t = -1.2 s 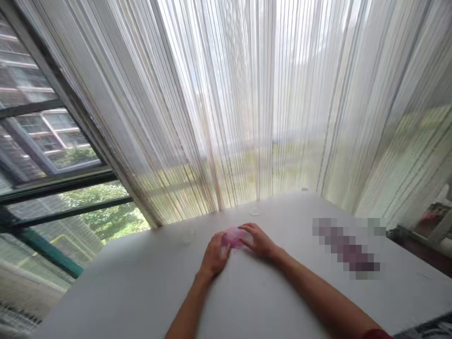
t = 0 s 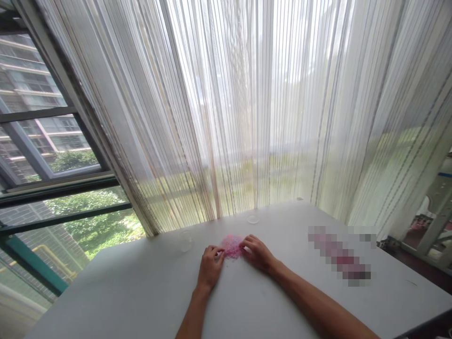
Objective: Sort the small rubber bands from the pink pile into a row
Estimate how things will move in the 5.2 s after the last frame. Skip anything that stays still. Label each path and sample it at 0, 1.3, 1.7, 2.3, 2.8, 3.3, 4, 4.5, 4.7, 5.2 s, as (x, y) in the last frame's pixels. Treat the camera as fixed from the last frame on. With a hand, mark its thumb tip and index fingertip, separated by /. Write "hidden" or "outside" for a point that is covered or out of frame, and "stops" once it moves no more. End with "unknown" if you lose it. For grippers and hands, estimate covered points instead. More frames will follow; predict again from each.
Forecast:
left hand: (224, 252)/(226, 251) (231, 257)/(231, 248) (226, 253)/(228, 246) (234, 255)/(230, 243) (234, 242)/(232, 233) (227, 260)/(229, 247) (223, 244)/(226, 237) (228, 240)/(232, 236) (231, 241)/(235, 240) (230, 241)/(233, 242)
right hand: (242, 248)/(240, 251) (249, 245)/(246, 246) (250, 246)/(246, 245) (245, 253)/(240, 247) (237, 242)/(234, 235) (250, 249)/(246, 243) (249, 240)/(245, 236) stops

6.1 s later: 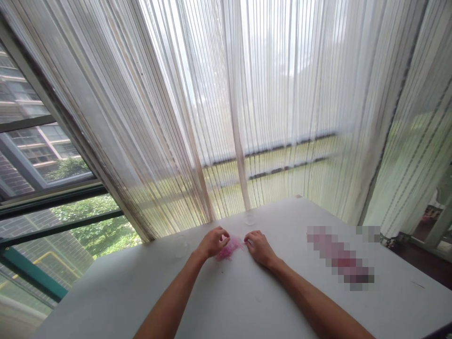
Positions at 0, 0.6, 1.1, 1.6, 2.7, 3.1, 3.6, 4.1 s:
left hand: (229, 239)/(229, 240) (229, 238)/(227, 240) (235, 241)/(233, 242) (222, 261)/(224, 260) (231, 261)/(230, 264) (226, 259)/(228, 259) (228, 273)/(230, 270) (229, 278)/(231, 272)
right hand: (248, 242)/(244, 243) (246, 241)/(243, 241) (237, 250)/(235, 242) (242, 247)/(240, 249) (244, 251)/(241, 253) (243, 252)/(240, 253) (235, 272)/(232, 273) (237, 274)/(234, 275)

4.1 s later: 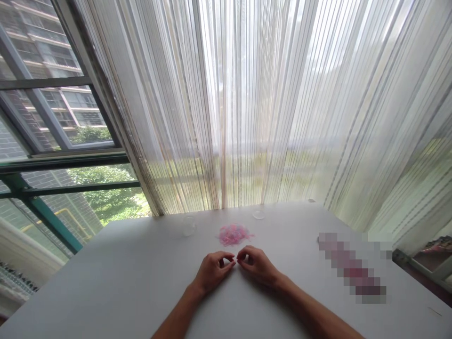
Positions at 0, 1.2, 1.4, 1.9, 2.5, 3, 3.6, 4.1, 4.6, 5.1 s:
small pale rubber band: (235, 260) (235, 260) (235, 260) (234, 261) (235, 261) (233, 261) (234, 260) (234, 261) (209, 259) (204, 259)
left hand: (233, 263)/(235, 258) (231, 262)/(233, 262) (231, 261)/(232, 263) (231, 261)/(231, 262) (230, 261)/(231, 263) (228, 261)/(230, 262) (228, 262)/(229, 264) (228, 263)/(229, 264) (205, 254)/(206, 255) (201, 261)/(200, 256)

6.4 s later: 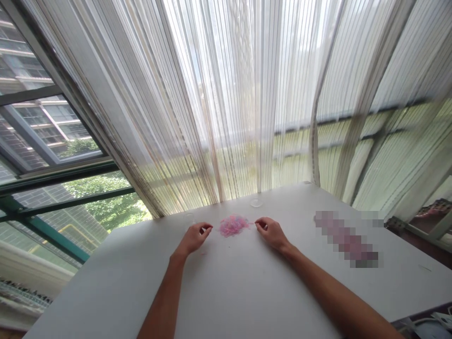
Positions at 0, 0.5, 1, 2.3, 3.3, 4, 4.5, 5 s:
left hand: (211, 229)/(213, 230) (217, 222)/(219, 223) (244, 217)/(245, 215) (247, 218)/(248, 219) (254, 227)/(254, 226) (244, 219)/(245, 220) (232, 249)/(233, 244) (231, 253)/(233, 252)
right hand: (257, 224)/(254, 226) (257, 225)/(253, 226) (260, 223)/(255, 223) (256, 222)/(254, 220) (263, 218)/(261, 219) (257, 221)/(255, 222) (237, 249)/(235, 251) (237, 252)/(236, 253)

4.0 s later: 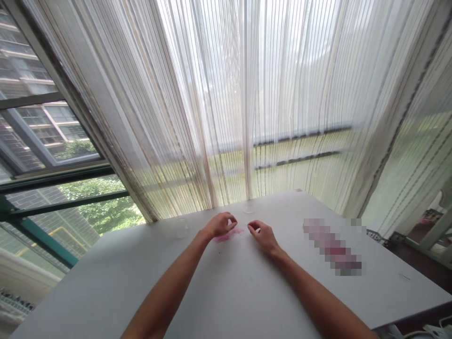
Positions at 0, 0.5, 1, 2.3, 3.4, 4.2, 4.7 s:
small pink rubber band: hidden (224, 253) (224, 257) (214, 260) (212, 261) (210, 259) (207, 258)
left hand: (236, 225)/(237, 226) (223, 255)/(224, 249) (221, 259)/(224, 258) (212, 260)/(212, 263) (194, 257)/(195, 258) (192, 261)/(193, 260) (192, 261)/(193, 261)
right hand: (249, 227)/(247, 228) (227, 255)/(226, 256) (227, 257)/(226, 259) (229, 256)/(228, 257) (226, 260)/(223, 259) (213, 259)/(211, 260) (210, 257)/(208, 258)

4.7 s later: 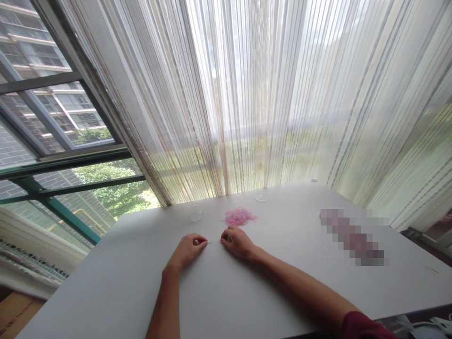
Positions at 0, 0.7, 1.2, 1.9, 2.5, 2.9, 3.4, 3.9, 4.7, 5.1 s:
small translucent rubber band: hidden hidden hidden hidden (235, 227) (238, 237) (237, 239) (213, 231) (212, 232) hidden
left hand: (207, 242)/(208, 243) (206, 234)/(207, 235) (219, 219)/(220, 219) (219, 218)/(220, 219) (235, 229)/(233, 229) (236, 239)/(235, 239) (234, 239)/(233, 240) (213, 231)/(212, 231) (212, 233)/(212, 233) (220, 239)/(220, 240)
right hand: (223, 240)/(222, 241) (252, 218)/(250, 220) (263, 214)/(261, 217) (263, 215)/(260, 218) (248, 232)/(245, 226) (242, 239)/(242, 240) (242, 240)/(240, 240) (247, 232)/(246, 235) stops

